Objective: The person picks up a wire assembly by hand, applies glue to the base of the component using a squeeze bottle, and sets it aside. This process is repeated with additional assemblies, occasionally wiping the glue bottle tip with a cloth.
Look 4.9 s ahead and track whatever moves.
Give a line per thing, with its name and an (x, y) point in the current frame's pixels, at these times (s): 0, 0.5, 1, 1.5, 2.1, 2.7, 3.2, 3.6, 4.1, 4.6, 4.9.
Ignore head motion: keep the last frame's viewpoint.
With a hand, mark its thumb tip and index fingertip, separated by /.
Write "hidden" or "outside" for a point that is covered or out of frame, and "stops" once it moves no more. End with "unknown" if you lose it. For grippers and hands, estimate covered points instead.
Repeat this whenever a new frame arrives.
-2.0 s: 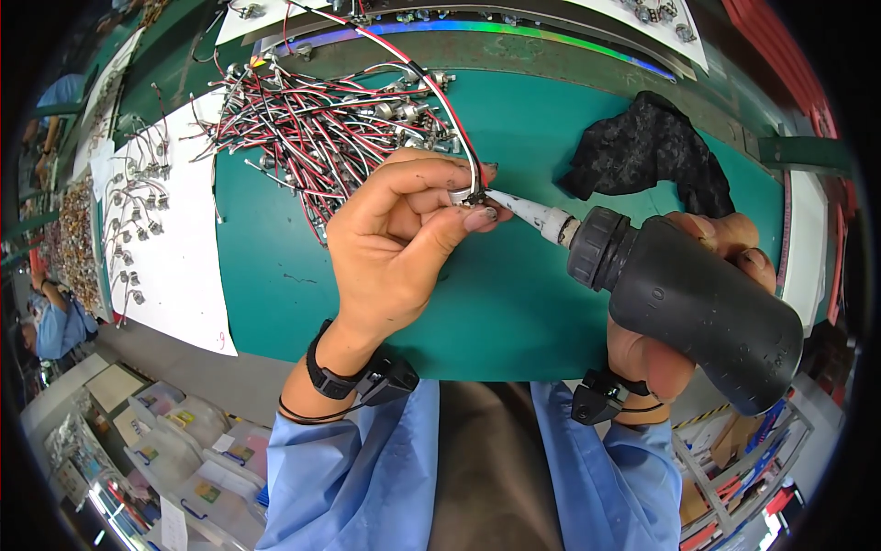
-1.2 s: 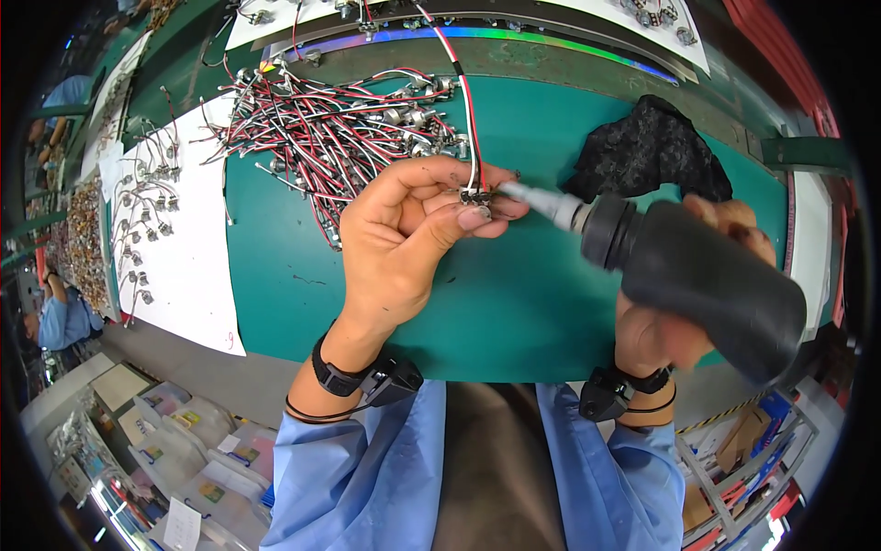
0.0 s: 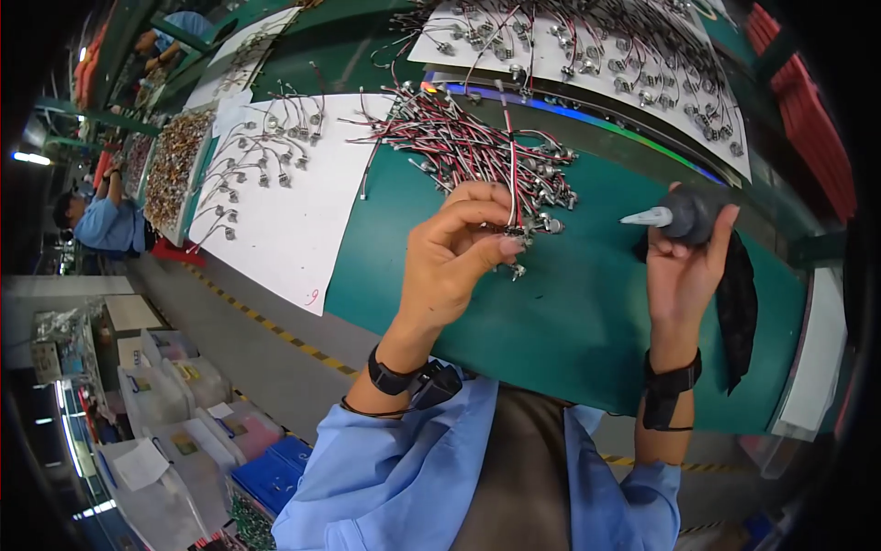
black squeeze glue bottle: (684, 218) (683, 224) (682, 221) (685, 229) (681, 222) (685, 220) (686, 220) (688, 220) (694, 226) (705, 267) (695, 281)
red, white and black wire assembly with metal component: (515, 231) (355, 202) (242, 196) (250, 190) stops
red, white and black wire assembly with metal component: hidden hidden hidden hidden hidden (442, 250) (467, 248) (471, 242) (451, 165) (558, 225) (566, 233)
left hand: (515, 247)/(513, 222) (352, 208)/(347, 197) (246, 197)/(243, 195) (255, 193)/(246, 186) (476, 248)/(458, 241) (439, 236)/(437, 238) (462, 247)/(456, 229) (469, 255)/(454, 237) (455, 172)/(447, 143) (553, 234)/(554, 215) (559, 240)/(562, 220)
right hand: (730, 211)/(699, 188) (715, 222)/(692, 206) (711, 219)/(689, 203) (716, 224)/(695, 207) (718, 221)/(692, 204) (719, 218)/(692, 204) (721, 218)/(694, 202) (723, 218)/(694, 203) (734, 226)/(704, 204) (733, 302)/(728, 227) (706, 369)/(729, 248)

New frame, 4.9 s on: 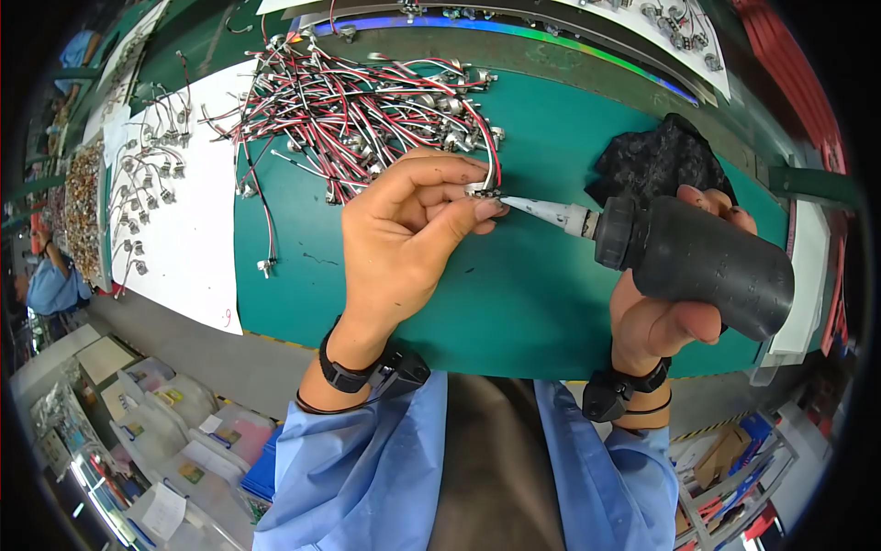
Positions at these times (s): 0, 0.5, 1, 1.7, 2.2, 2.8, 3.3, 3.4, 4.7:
black squeeze glue bottle: (688, 256) (691, 266) (694, 264) (683, 270) (682, 275) (684, 276) (681, 269) stops
right hand: (700, 385)/(737, 207) (691, 392)/(742, 222) (707, 393)/(746, 218) (681, 391)/(740, 230) (679, 402)/(742, 232) (675, 402)/(747, 237) (675, 398)/(739, 229) (672, 397)/(739, 230) (674, 371)/(738, 216)

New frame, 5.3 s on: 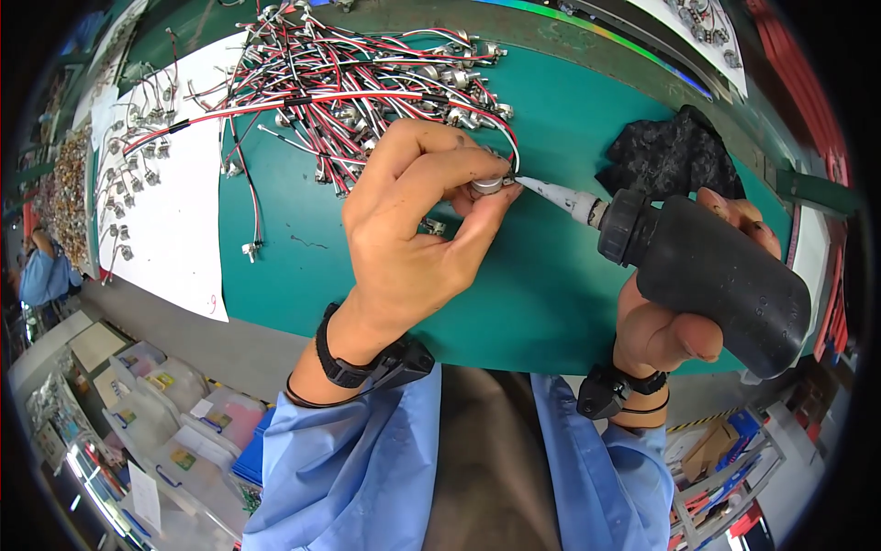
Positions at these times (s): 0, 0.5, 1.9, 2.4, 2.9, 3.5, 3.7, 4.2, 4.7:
black squeeze glue bottle: (699, 269) hidden (703, 290) (705, 292) (707, 288) (710, 262) (724, 237) (715, 176) (696, 191)
red, white and black wire assembly with metal component: (490, 183) (490, 186) (500, 178) (500, 177) (504, 181) (503, 187) (508, 183) (496, 184) (506, 190)

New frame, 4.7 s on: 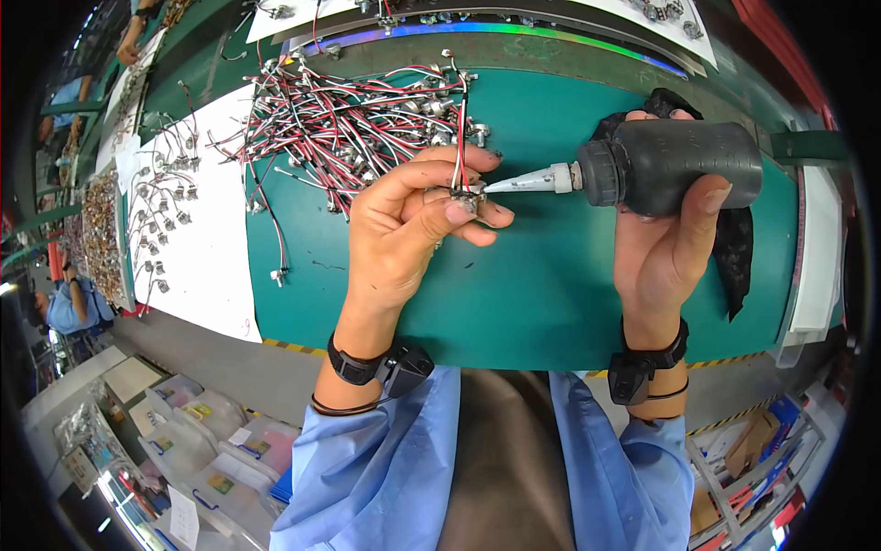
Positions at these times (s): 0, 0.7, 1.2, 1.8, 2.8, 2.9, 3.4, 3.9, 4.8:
black squeeze glue bottle: (661, 168) (654, 171) (700, 134) (683, 121) (679, 115) (684, 117) (681, 127) (710, 150) (676, 219)
red, white and black wire assembly with metal component: (467, 198) (470, 193) (422, 191) (162, 254) (169, 240) stops
red, white and black wire assembly with metal component: (279, 274) (279, 274) (279, 274) (279, 274) (279, 275) (279, 275) (271, 293) (415, 140) (466, 178)
left hand: (462, 202)/(468, 167) (465, 203)/(474, 174) (399, 205)/(390, 182) (166, 255)/(159, 253) (307, 262)/(292, 251) (289, 260)/(274, 250) (262, 305)/(267, 291) (406, 149)/(400, 122) (463, 191)/(461, 159)
right hand: (729, 195)/(683, 112) (728, 176)/(661, 114) (734, 130)/(689, 101) (715, 113)/(678, 93) (722, 116)/(678, 89) (725, 117)/(679, 90) (719, 123)/(675, 98) (785, 182)/(730, 98) (688, 355)/(718, 156)

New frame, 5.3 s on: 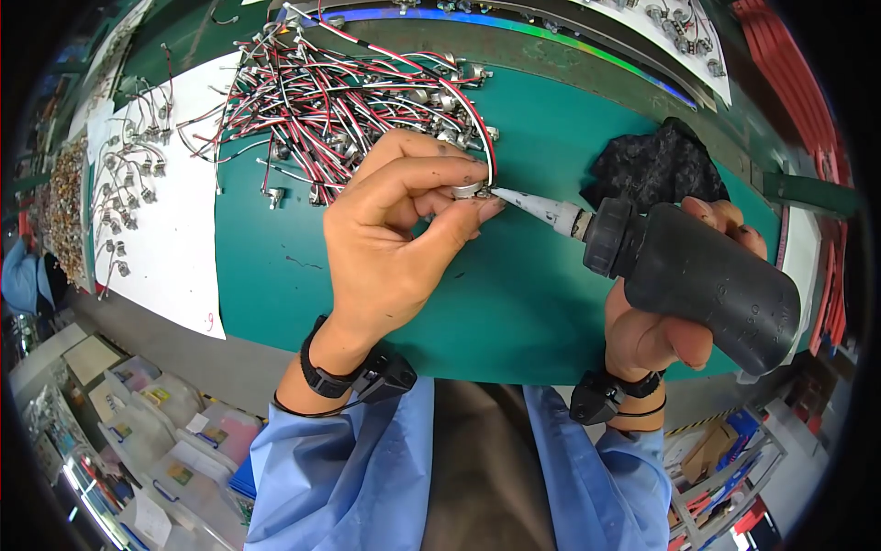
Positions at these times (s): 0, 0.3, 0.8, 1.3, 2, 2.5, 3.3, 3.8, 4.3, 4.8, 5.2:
black squeeze glue bottle: (688, 274) (689, 276) (697, 280) (688, 280) (691, 286) (694, 290) (731, 220) (707, 160) (683, 137) (675, 138) (675, 137)
red, white and black wire assembly with metal component: (474, 190) (472, 192) (473, 190) (471, 189) (475, 193) (476, 192) (473, 190) (445, 188) (86, 311) (115, 284) (121, 282)
left hand: (474, 208)/(480, 173) (472, 204)/(480, 173) (472, 206)/(479, 171) (475, 207)/(481, 172) (478, 210)/(478, 174) (475, 207)/(480, 173) (469, 200)/(475, 161) (438, 204)/(448, 166) (96, 306)/(90, 306) (121, 279)/(116, 279) (125, 279)/(121, 278)
right hand: (679, 407)/(750, 227) (675, 406)/(752, 234) (684, 405)/(760, 242) (667, 411)/(752, 235) (658, 411)/(757, 244) (662, 417)/(764, 249) (775, 278)/(761, 181) (760, 195)/(735, 152) (724, 147)/(702, 124) (715, 146)/(690, 123) (717, 145)/(689, 119)

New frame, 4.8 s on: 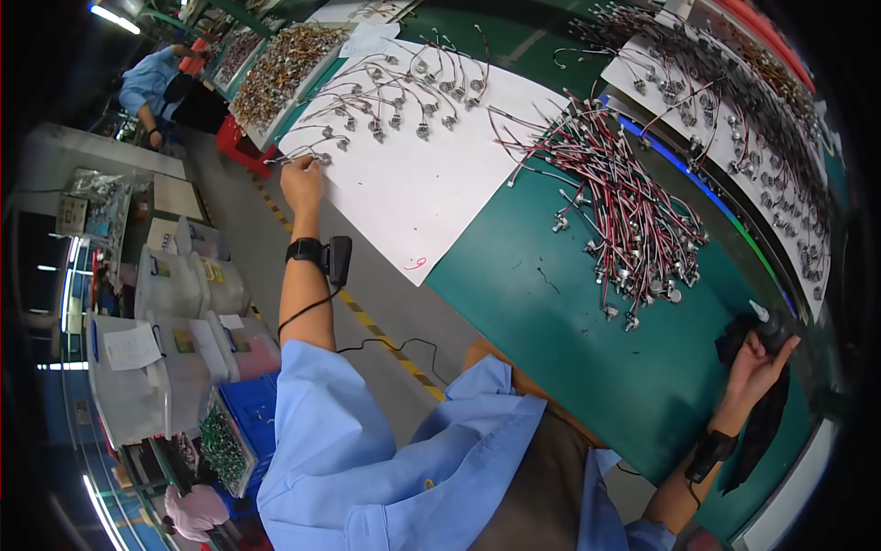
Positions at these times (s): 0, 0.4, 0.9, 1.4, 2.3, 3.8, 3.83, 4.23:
black squeeze glue bottle: (774, 328) (773, 328) (776, 333) (778, 333) (805, 366) (782, 366) stops
black cloth: (739, 342) (739, 342) (739, 342) (739, 342) (756, 347) (749, 356) (748, 355) (757, 350)
left hand: (315, 164)/(308, 160) (316, 167)/(310, 163) (318, 171)/(303, 165) (567, 249)/(558, 229) (726, 335)/(731, 315) (741, 338)/(737, 327) stops
right hand: (793, 341)/(785, 321) (794, 341)/(786, 319) (796, 345)/(789, 324) (801, 348)/(793, 331) (819, 369)/(808, 364) (796, 373)/(797, 340) (796, 371)/(797, 340) (801, 373)/(793, 357)

